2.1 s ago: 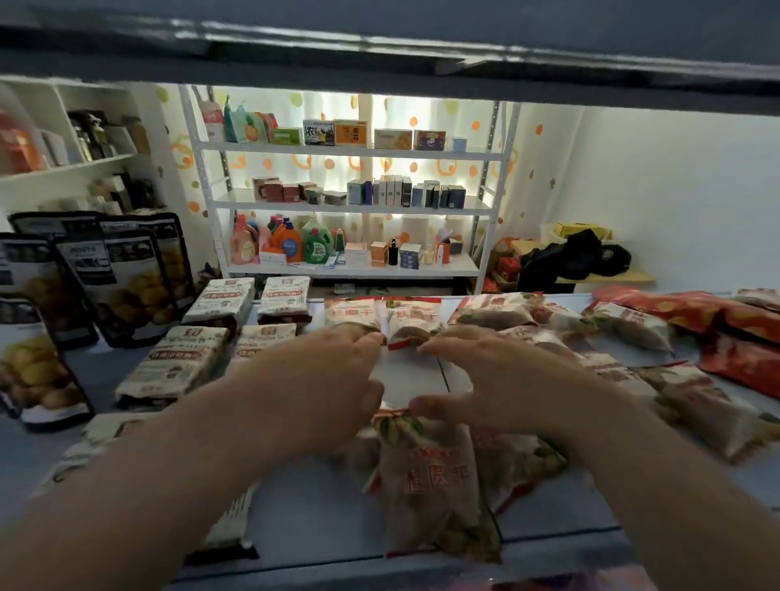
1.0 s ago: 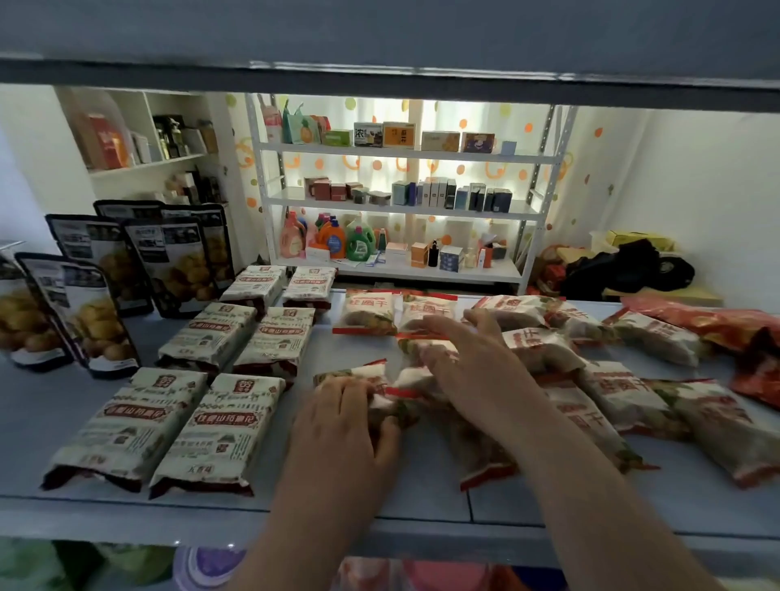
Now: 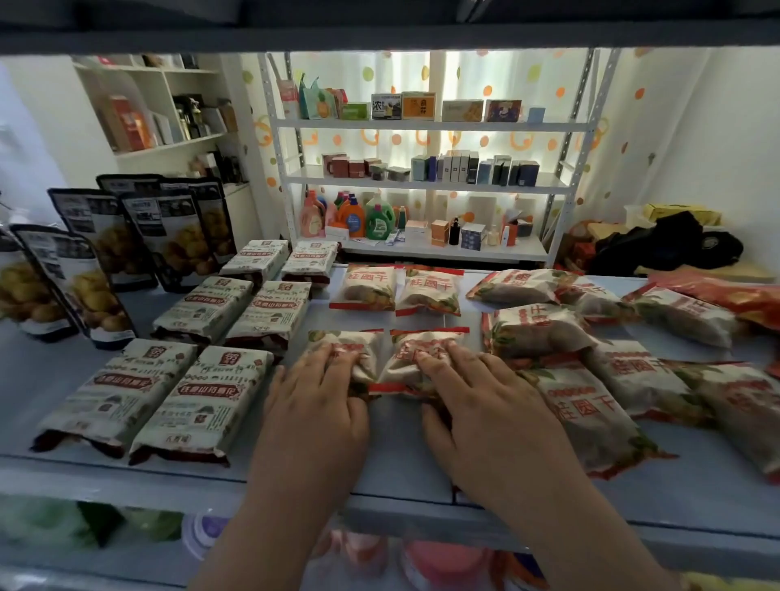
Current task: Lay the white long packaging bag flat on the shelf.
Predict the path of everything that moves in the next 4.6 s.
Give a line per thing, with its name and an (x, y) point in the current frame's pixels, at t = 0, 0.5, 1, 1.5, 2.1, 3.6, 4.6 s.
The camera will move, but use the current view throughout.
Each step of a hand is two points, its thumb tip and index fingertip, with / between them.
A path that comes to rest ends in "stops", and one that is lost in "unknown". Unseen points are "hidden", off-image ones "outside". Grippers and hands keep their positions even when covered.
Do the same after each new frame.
white snack bag with red trim: (344, 359) (342, 361) (322, 357) (322, 357) (333, 347) (336, 337) (336, 337)
white snack bag with red trim: (420, 362) (417, 363) (409, 356) (415, 354) (417, 343) stops
white snack bag with red trim: hidden hidden hidden (466, 425) (493, 420) (491, 398) (320, 411)
white snack bag with red trim: (587, 412) (587, 412) (587, 412) (587, 412) hidden (568, 409) (400, 351)
left hand: (350, 385)/(351, 341) (354, 391)/(357, 342) (379, 401)/(369, 328) (405, 400)/(419, 335) (374, 377)/(376, 322) (558, 460)/(522, 405) (324, 439)/(328, 415)
right hand: (427, 403)/(421, 353) (426, 412)/(418, 362) (444, 408)/(415, 348) (422, 452)/(455, 359) (408, 299)/(408, 278) (547, 430)/(561, 373) (365, 381)/(390, 314)

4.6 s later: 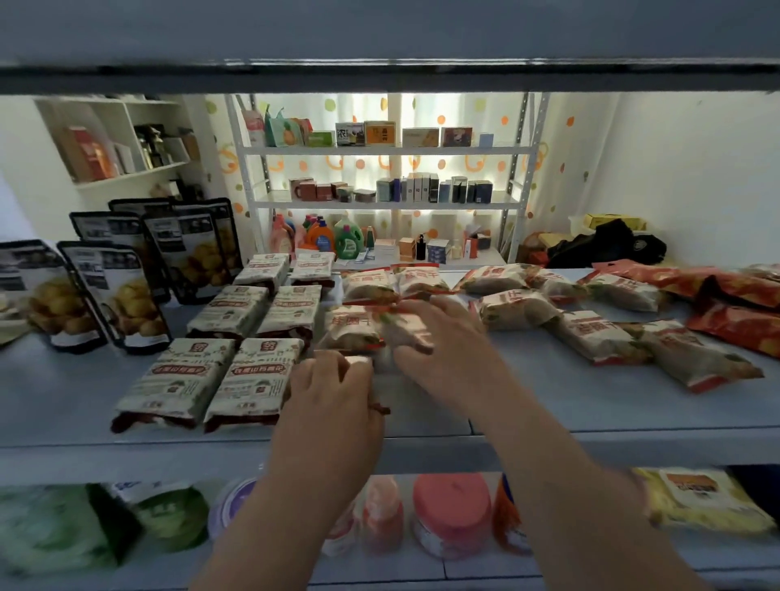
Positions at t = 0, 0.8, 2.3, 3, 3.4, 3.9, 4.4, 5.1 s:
white snack bag with red trim: (351, 329) (351, 329) (351, 329) (363, 316) stops
white snack bag with red trim: (351, 384) (369, 388) (357, 393) (357, 393) (356, 396) (346, 375) stops
white snack bag with red trim: (412, 329) (434, 371) (443, 393) (443, 393) (439, 384) (435, 376) stops
white snack bag with red trim: (492, 279) (492, 279) (492, 279) (492, 279) (492, 279) (492, 279) (523, 276) (485, 273)
white snack bag with red trim: (555, 285) (555, 285) (555, 285) (555, 285) (555, 285) (555, 285) (558, 286) (527, 274)
left hand: (367, 394)/(365, 378) (398, 359)/(383, 321) (377, 293)/(379, 279) (368, 317)/(382, 298) (382, 365)/(393, 344) (429, 320)/(436, 299) (537, 273)/(515, 262) (489, 283)/(483, 271)
right hand: (395, 347)/(403, 299) (423, 386)/(424, 343) (399, 290)/(402, 273) (404, 321)/(400, 297) (411, 370)/(405, 337) (471, 318)/(464, 303) (563, 310)/(538, 277) (543, 282)/(532, 263)

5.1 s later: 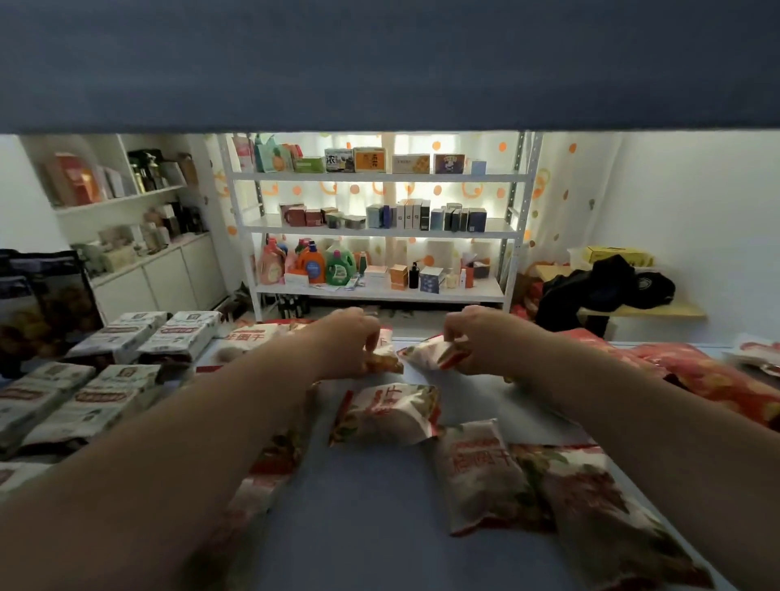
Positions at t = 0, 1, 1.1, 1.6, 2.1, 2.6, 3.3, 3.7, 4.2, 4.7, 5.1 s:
white snack bag with red trim: (386, 414) (386, 414) (386, 414) (385, 420) (366, 412) (364, 408) stops
white snack bag with red trim: (485, 475) (485, 475) (485, 475) (478, 476) (460, 429) (446, 425) stops
white snack bag with red trim: (609, 518) (609, 518) (609, 518) (609, 518) (609, 518) (609, 518) (666, 534) (623, 544) (465, 586) (347, 578) (339, 562)
white snack bag with red trim: (554, 382) (554, 382) (554, 382) (554, 382) (554, 382) (554, 382) (536, 385) (528, 395) (535, 478) (461, 551) (444, 525)
left hand: (381, 365)/(375, 349) (381, 342)/(404, 322) (410, 377)/(427, 357) (427, 445)/(411, 409) (400, 449)/(397, 410) (397, 449)/(381, 408) outside/(660, 496) outside/(663, 543) outside (387, 588)/(385, 501) (394, 584)/(394, 481)
right hand: (453, 366)/(443, 339) (446, 384)/(429, 355) (464, 444)/(443, 394) (490, 528)/(472, 449) (464, 467)/(451, 412) (461, 454)/(440, 413) (544, 404)/(551, 381) (542, 423)/(540, 389) (539, 517)/(547, 458) (466, 549)/(460, 494) (426, 553)/(432, 474)

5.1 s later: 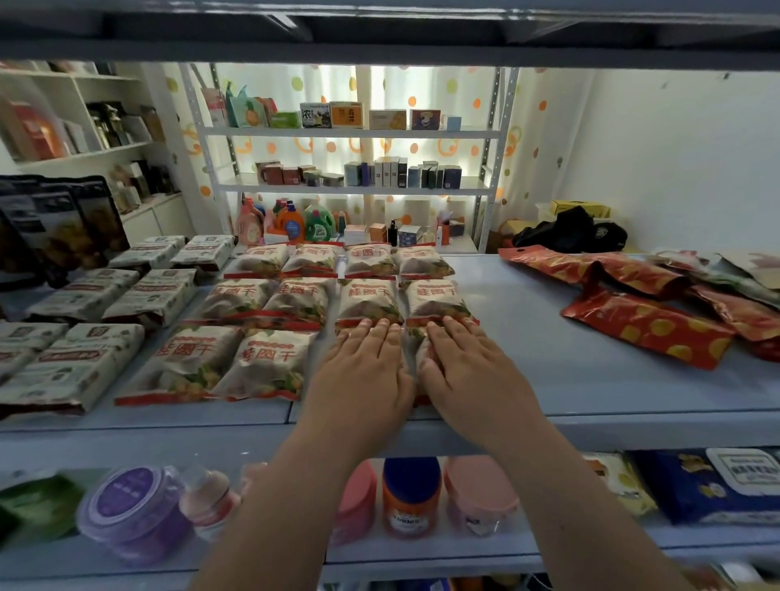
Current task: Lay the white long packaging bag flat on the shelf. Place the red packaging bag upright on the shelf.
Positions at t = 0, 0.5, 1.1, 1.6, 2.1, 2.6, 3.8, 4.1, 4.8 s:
white snack bag with red trim: (366, 359) (374, 354) (377, 335) hidden hidden hidden hidden hidden hidden
red chestnut pouch: (548, 264) (548, 264) (548, 264) (558, 261) (563, 251) (517, 224) (618, 205) stops
red chestnut pouch: (636, 274) (636, 274) (636, 274) (641, 268) (638, 269) (620, 222) (706, 195) stops
red chestnut pouch: (648, 325) (648, 325) (648, 325) (648, 325) (648, 325) (648, 325) (648, 325) (669, 332) (619, 329)
red chestnut pouch: (741, 317) (741, 317) (741, 317) (741, 317) (741, 317) (741, 317) (741, 317) (758, 328) (683, 323)
left hand: (405, 361)/(399, 320) (393, 378)/(385, 344) (519, 289)/(506, 267) (544, 267)/(530, 273) (556, 258)/(541, 257) (492, 233)/(498, 215) (590, 238)/(565, 200) (684, 311)/(661, 291) (640, 346)/(615, 330)
right hand: (423, 352)/(425, 319) (448, 377)/(435, 332) (536, 316)/(520, 293) (631, 257)/(627, 251) (612, 266)/(612, 240) (609, 214)/(604, 209) (694, 249)/(690, 241) (716, 306)/(730, 307) (682, 309)/(675, 285)

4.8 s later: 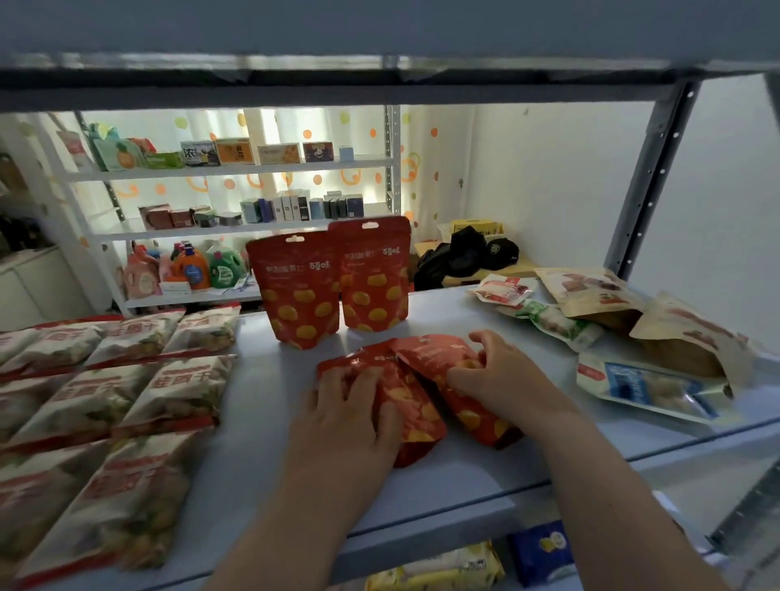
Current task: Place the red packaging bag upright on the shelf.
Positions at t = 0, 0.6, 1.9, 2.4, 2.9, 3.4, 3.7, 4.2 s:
red chestnut pouch: (388, 402) (399, 411) (303, 344) (297, 336) (300, 331) (302, 330) (297, 336) (297, 336)
red chestnut pouch: (457, 384) (458, 377) (421, 327) (414, 321) (409, 319) stops
left hand: (393, 429)/(381, 405) (418, 424)/(371, 353) (297, 380)/(274, 348) (317, 389)/(258, 347) (306, 385)/(262, 346) (323, 391)/(284, 350) (433, 454)/(441, 433) (539, 421)/(535, 405)
right hand: (448, 370)/(466, 333) (449, 367)/(478, 328) (415, 347)/(423, 291) (416, 361)/(425, 302) (408, 363)/(424, 304) (431, 375)/(450, 327) (479, 428)/(475, 403) (559, 392)/(543, 371)

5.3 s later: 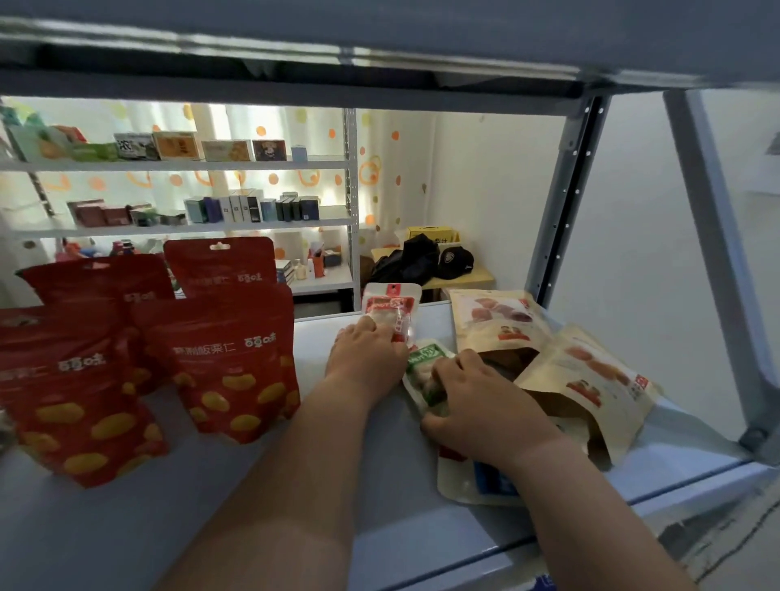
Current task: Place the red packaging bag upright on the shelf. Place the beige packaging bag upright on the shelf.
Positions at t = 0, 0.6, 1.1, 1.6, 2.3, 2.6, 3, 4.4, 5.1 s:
small red and white snack packet: (390, 312) (370, 310) stops
small green and white snack packet: (428, 372) (406, 382) (400, 382) (393, 377) (393, 377) (393, 377) (393, 377) hidden hidden
blue and white snack packet: (494, 478) (494, 478) (494, 478) (472, 474) (440, 477) (436, 451) (420, 443) (434, 460) (434, 460)
beige paper snack pouch: (500, 323) (500, 323) (500, 323) (500, 323) (500, 323) (500, 323) (500, 323) (503, 321) (504, 256)
beige paper snack pouch: (591, 388) (591, 388) (591, 388) (591, 388) (591, 388) (591, 388) (591, 388) (583, 382) (564, 346)
left hand: (394, 336)/(393, 332) (381, 342)/(378, 341) (387, 341)/(378, 333) (369, 484)/(379, 439) (353, 524)/(367, 452) (347, 526)/(363, 463) (348, 525)/(362, 458) (502, 322)/(459, 318) (497, 319)/(493, 296)
right hand: (413, 405)/(426, 363) (414, 392)/(398, 365) (416, 380)/(399, 353) (450, 460)/(443, 432) (449, 485)/(466, 448) (443, 464)/(470, 432) (454, 459)/(458, 425) (583, 368)/(599, 356) (569, 375)/(611, 317)

